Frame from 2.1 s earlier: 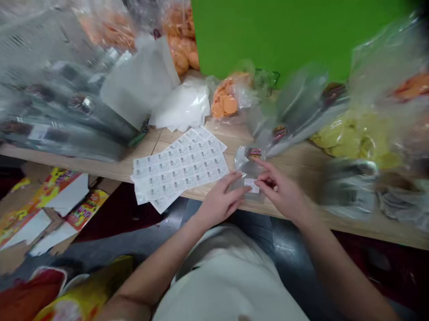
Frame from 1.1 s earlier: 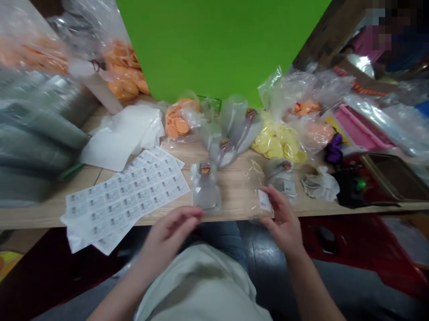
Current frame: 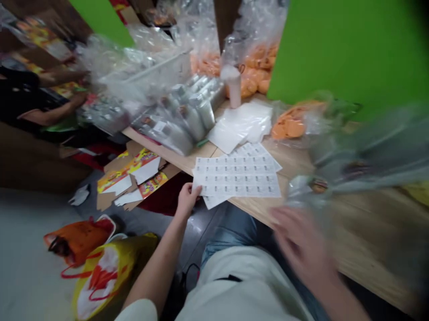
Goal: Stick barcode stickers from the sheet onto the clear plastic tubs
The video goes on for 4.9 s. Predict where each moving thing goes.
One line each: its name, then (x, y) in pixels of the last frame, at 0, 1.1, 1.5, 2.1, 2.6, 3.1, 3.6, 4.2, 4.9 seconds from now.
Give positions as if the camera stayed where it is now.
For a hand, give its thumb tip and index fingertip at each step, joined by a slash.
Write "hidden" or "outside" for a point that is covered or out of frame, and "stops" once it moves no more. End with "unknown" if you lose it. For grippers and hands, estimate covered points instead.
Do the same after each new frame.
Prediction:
clear plastic tub: (310, 201) (310, 201) (310, 201) (310, 201) (310, 201) (310, 201) (304, 200) (324, 224) outside
white barcode sticker: hidden (251, 185) (265, 222) (306, 216) (305, 218) (305, 217) (300, 211) (320, 241) hidden
left hand: (203, 186)/(199, 188) (206, 190)/(199, 180) (268, 215)/(260, 195) (312, 235)/(315, 197) (310, 229)/(314, 198) (312, 218)/(314, 195) (296, 203)/(299, 190) (346, 222)/(343, 234) (205, 190)/(201, 187)
right hand: (252, 221)/(243, 207) (243, 173)/(240, 171) (273, 220)/(279, 200) (326, 209)/(329, 192) (324, 210)/(326, 193) (322, 210)/(324, 193) (311, 227)/(307, 205) (342, 266)/(344, 245) unknown

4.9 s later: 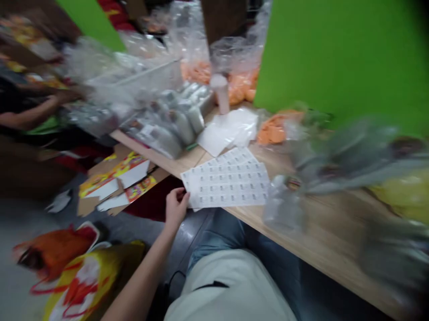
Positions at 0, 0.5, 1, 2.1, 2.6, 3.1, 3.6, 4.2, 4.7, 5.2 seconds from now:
barcode sticker sheet: (227, 185) (223, 183) (217, 183) (220, 183) (220, 183) (220, 183) (220, 183) (220, 183) (220, 183) (225, 185)
clear plastic tub: (284, 204) (284, 204) (284, 204) (284, 204) (284, 204) (284, 204) (284, 204) (299, 206) outside (420, 264)
white barcode sticker: hidden hidden hidden (257, 224) (293, 209) (290, 209) (290, 208) (313, 222) outside hidden
left hand: (189, 193)/(185, 190) (176, 200)/(177, 202) (186, 202)/(187, 204) (255, 213)/(249, 192) (286, 228)/(287, 194) (280, 221)/(284, 197) (277, 222)/(286, 213) (249, 205)/(253, 193) (273, 218)/(270, 214) (193, 201)/(188, 198)

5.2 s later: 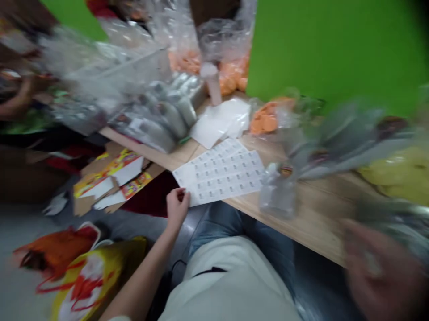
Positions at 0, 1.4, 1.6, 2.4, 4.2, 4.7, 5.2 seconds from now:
clear plastic tub: (278, 190) (278, 190) (278, 190) (278, 190) (399, 232) (377, 228) (377, 228)
white barcode sticker: hidden hidden (205, 195) (308, 193) (422, 243) hidden hidden
left hand: (188, 194)/(183, 191) (202, 207)/(205, 208) (199, 201)/(200, 206) (283, 218)/(282, 183) (267, 204)/(266, 191) (183, 193)/(178, 195) (195, 207)/(200, 205)
right hand: (331, 239)/(334, 218) (206, 207)/(203, 206) (215, 190)/(212, 189) (315, 194)/(326, 185) (375, 246)/(392, 227) unknown

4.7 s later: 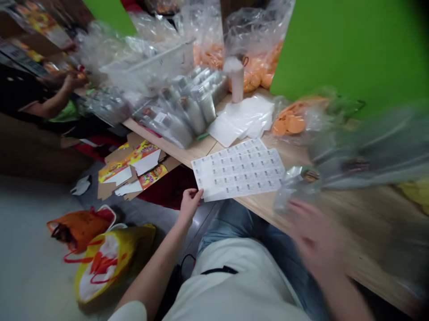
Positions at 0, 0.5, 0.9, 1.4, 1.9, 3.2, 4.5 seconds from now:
clear plastic tub: (297, 192) (297, 192) (297, 192) (297, 192) (297, 192) (304, 192) outside
white barcode sticker: hidden hidden hidden (256, 207) (299, 203) (297, 204) hidden
left hand: (201, 189)/(196, 190) (214, 204)/(218, 203) (215, 195)/(216, 200) (255, 199)/(250, 186) (302, 216)/(303, 185) (295, 216)/(302, 198) (213, 196)/(211, 194)

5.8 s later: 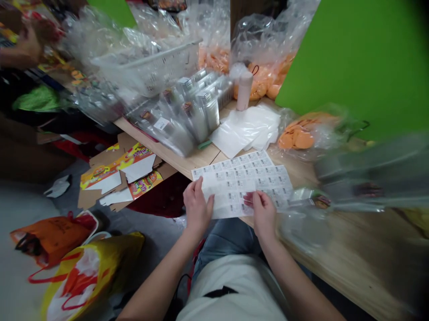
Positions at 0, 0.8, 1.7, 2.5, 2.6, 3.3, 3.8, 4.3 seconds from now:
barcode sticker sheet: (241, 189) (254, 193) stops
clear plastic tub: (306, 218) (306, 218) (306, 218) (306, 218) (306, 218) (306, 218) (372, 251) hidden
white barcode sticker: (248, 202) (350, 263) (332, 232) (323, 231) (322, 231) (345, 239) outside hidden
left hand: (217, 196)/(207, 181) (336, 269)/(324, 226) (315, 248)/(321, 215) (298, 243)/(313, 231) (297, 242)/(312, 231) (304, 221)/(295, 203) (358, 285)/(348, 252) (253, 242)/(252, 238)
right hand: (254, 195)/(247, 193) (353, 260)/(351, 236) (334, 230)/(337, 213) (323, 229)/(327, 217) (324, 230)/(327, 217) (316, 245)/(340, 224) (416, 312)/outside unknown

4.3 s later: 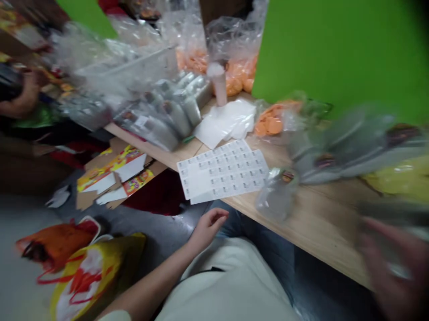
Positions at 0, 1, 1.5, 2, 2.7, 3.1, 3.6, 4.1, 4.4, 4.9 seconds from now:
barcode sticker sheet: (223, 174) (216, 180) (219, 172) stops
clear plastic tub: (277, 194) (277, 194) (277, 194) (277, 194) (277, 194) (277, 194) (270, 193) outside (420, 241) hidden
white barcode sticker: hidden hidden (224, 184) (292, 202) (278, 199) (277, 198) (268, 203) outside hidden hidden
left hand: (227, 217)/(228, 215) (193, 199)/(197, 197) (220, 182)/(222, 177) (275, 215)/(277, 190) (270, 209)/(273, 187) (266, 209)/(276, 197) (254, 193)/(259, 190) (278, 223)/(278, 217) (226, 213)/(224, 210) (205, 202)/(208, 203)

